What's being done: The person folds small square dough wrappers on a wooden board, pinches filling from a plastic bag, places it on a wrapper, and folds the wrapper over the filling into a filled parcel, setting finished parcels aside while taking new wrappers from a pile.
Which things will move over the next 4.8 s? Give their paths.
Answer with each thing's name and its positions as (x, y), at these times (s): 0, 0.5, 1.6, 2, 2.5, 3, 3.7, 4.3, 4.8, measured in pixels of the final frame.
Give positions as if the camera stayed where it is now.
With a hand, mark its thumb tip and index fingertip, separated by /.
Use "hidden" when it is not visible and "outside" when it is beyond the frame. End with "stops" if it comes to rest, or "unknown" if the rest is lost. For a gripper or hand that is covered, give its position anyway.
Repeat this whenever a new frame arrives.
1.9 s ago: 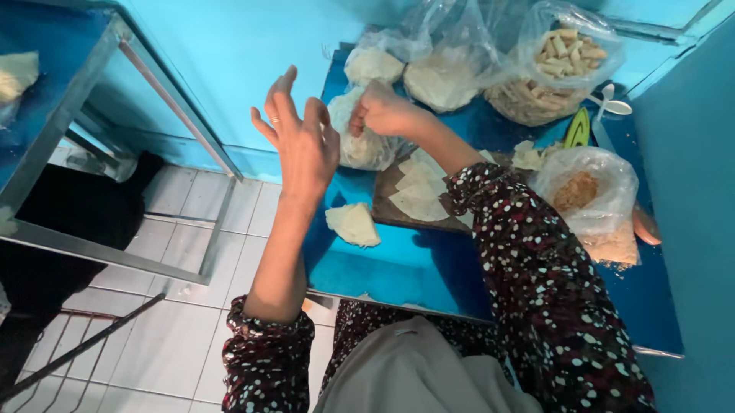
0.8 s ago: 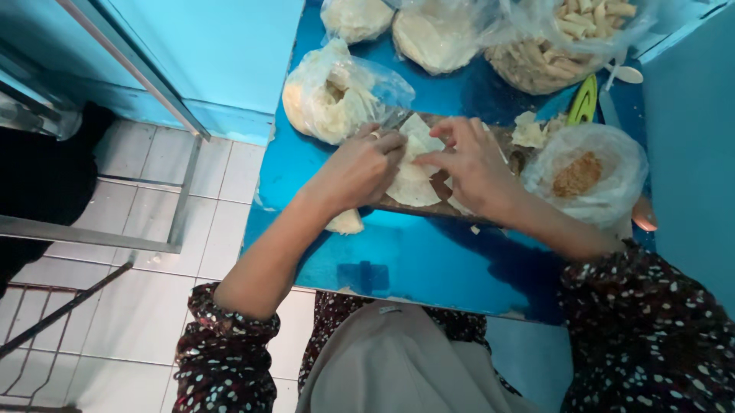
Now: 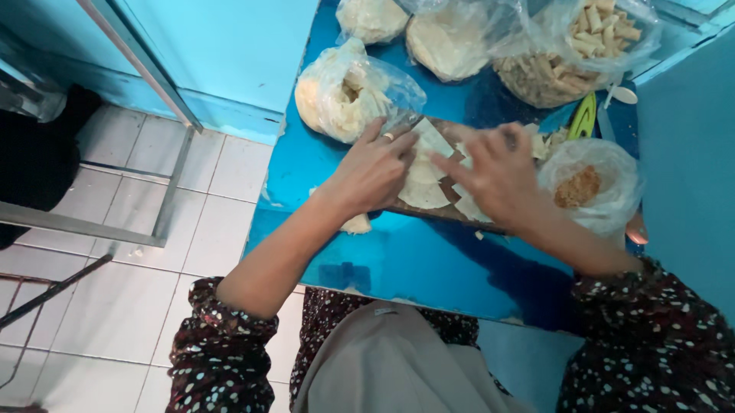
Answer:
right hand: (461, 171)/(439, 153) (452, 167)/(430, 134) (418, 98)/(376, 96) (359, 85)/(339, 93) (484, 117)/(431, 112) (448, 144)/(430, 118) (457, 165)/(430, 150) (451, 171)/(424, 154) (484, 122)/(461, 113)

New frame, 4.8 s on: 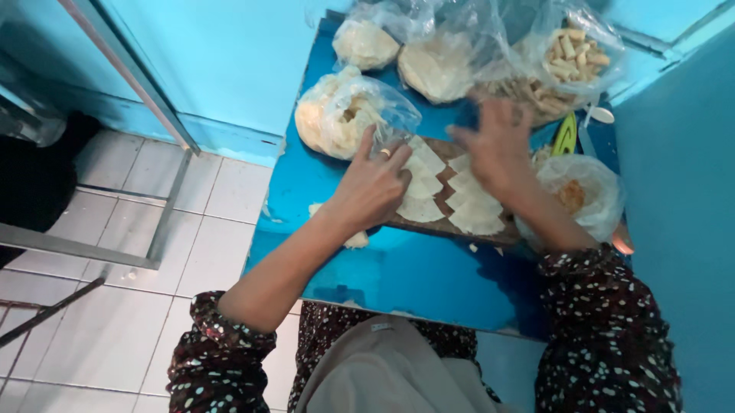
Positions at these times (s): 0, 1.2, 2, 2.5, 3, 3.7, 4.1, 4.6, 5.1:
left hand: (399, 185)/(395, 180) (387, 151)/(390, 131) (353, 125)/(363, 108) (460, 209)/(460, 191) (459, 218)/(457, 203) (462, 218)/(455, 206) stops
right hand: (469, 139)/(447, 131) (340, 116)/(347, 110) (454, 127)/(420, 121) (540, 213)/(500, 203) (505, 223)/(480, 197) (501, 208)/(490, 176) (513, 204)/(494, 180) (504, 208)/(508, 190) (512, 188)/(491, 188)

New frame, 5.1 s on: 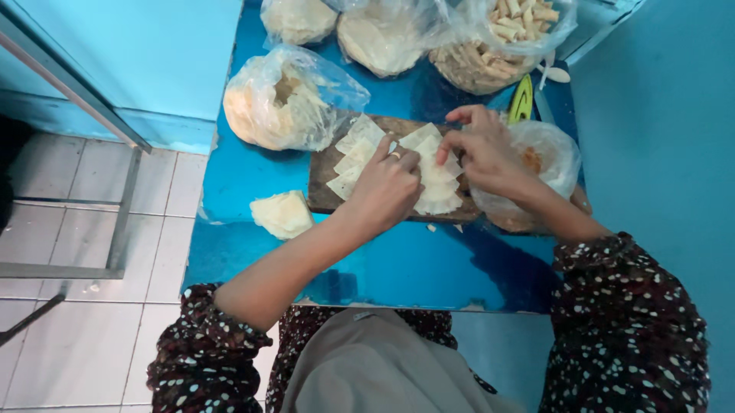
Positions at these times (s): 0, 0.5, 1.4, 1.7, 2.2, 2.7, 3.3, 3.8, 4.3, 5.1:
left hand: (419, 188)/(409, 179) (420, 188)/(409, 177) (416, 185)/(408, 176) (419, 189)/(409, 178) (419, 187)/(409, 180) (412, 174)/(415, 160) (410, 175)/(418, 154) (400, 179)/(414, 153) (410, 231)/(415, 213) (357, 207)/(347, 204)
right hand: (466, 156)/(444, 159) (432, 135)/(429, 132) (460, 143)/(434, 120) (472, 169)/(439, 151) (485, 144)/(461, 121) (450, 129)/(412, 118) (346, 79)/(315, 87) (423, 101)/(399, 50) (528, 165)/(529, 154) (527, 162)/(547, 142)

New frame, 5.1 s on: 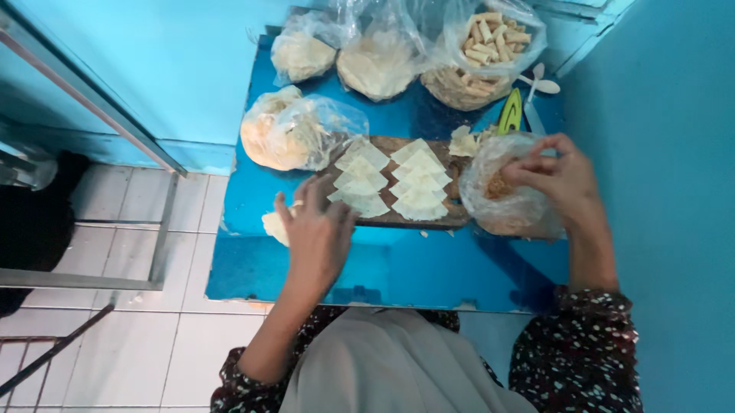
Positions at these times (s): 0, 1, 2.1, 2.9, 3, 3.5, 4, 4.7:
pinch of brown filling: (508, 174) (429, 205) (421, 212) (430, 211) (430, 211) (430, 211) (435, 214) hidden
left hand: (354, 216)/(345, 214) (394, 208)/(393, 205) (401, 213)/(394, 205) (415, 215)/(405, 214) (415, 214)/(409, 211) (397, 211)/(391, 201) (408, 212)/(405, 211) (414, 212)/(412, 205)
right hand: (513, 171)/(530, 151) (443, 209)/(444, 192) (427, 214)/(429, 203) (452, 211)/(455, 194) (448, 214)/(451, 196) (448, 216)/(448, 196) (446, 213)/(446, 195) (437, 211)/(441, 193)

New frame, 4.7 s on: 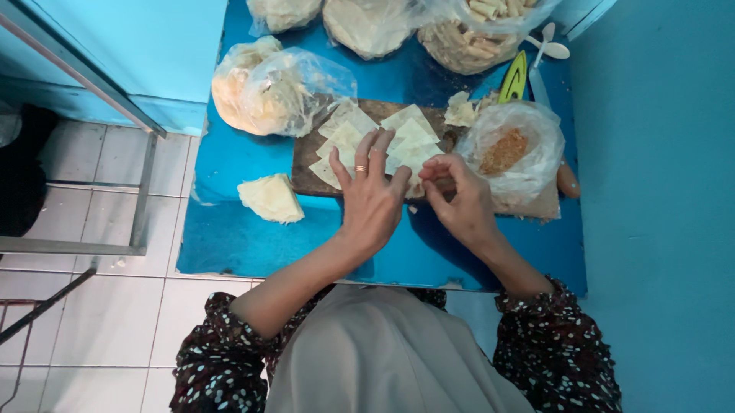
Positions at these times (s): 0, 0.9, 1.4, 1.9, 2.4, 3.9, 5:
thin dough wrapper: (416, 186) (413, 182) (415, 176) (412, 179) (411, 176) (415, 172) (414, 170)
right hand: (427, 183)/(431, 163) (423, 190)/(428, 168) (419, 174)/(423, 155) (420, 181)/(423, 166) (419, 176)/(429, 161) stops

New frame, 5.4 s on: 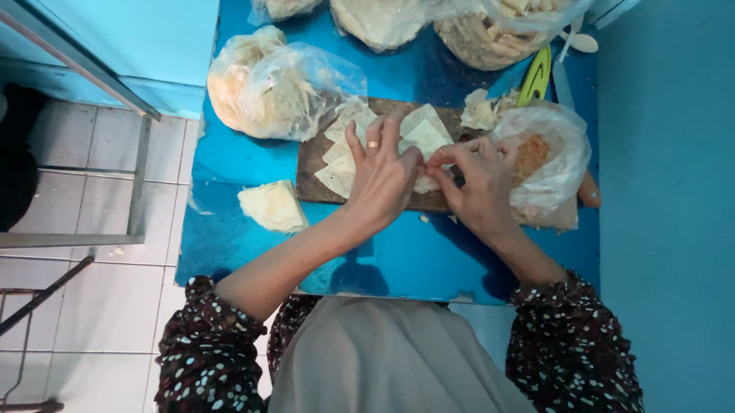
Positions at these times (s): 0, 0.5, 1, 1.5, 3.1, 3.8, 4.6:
thin dough wrapper: (423, 170) (426, 158) (436, 139) (454, 121) hidden hidden hidden
left hand: (417, 172)/(414, 159) (414, 188)/(420, 150) (416, 185)/(416, 133) (416, 183)/(422, 138) (402, 165)/(391, 148) (394, 181)/(379, 169) (395, 184)/(386, 175)
right hand: (428, 173)/(435, 163) (429, 155)/(437, 141) (442, 154)/(443, 135) (459, 129)/(476, 88) (582, 17)/outside (516, 159)/(528, 133) (431, 198)/(420, 179)

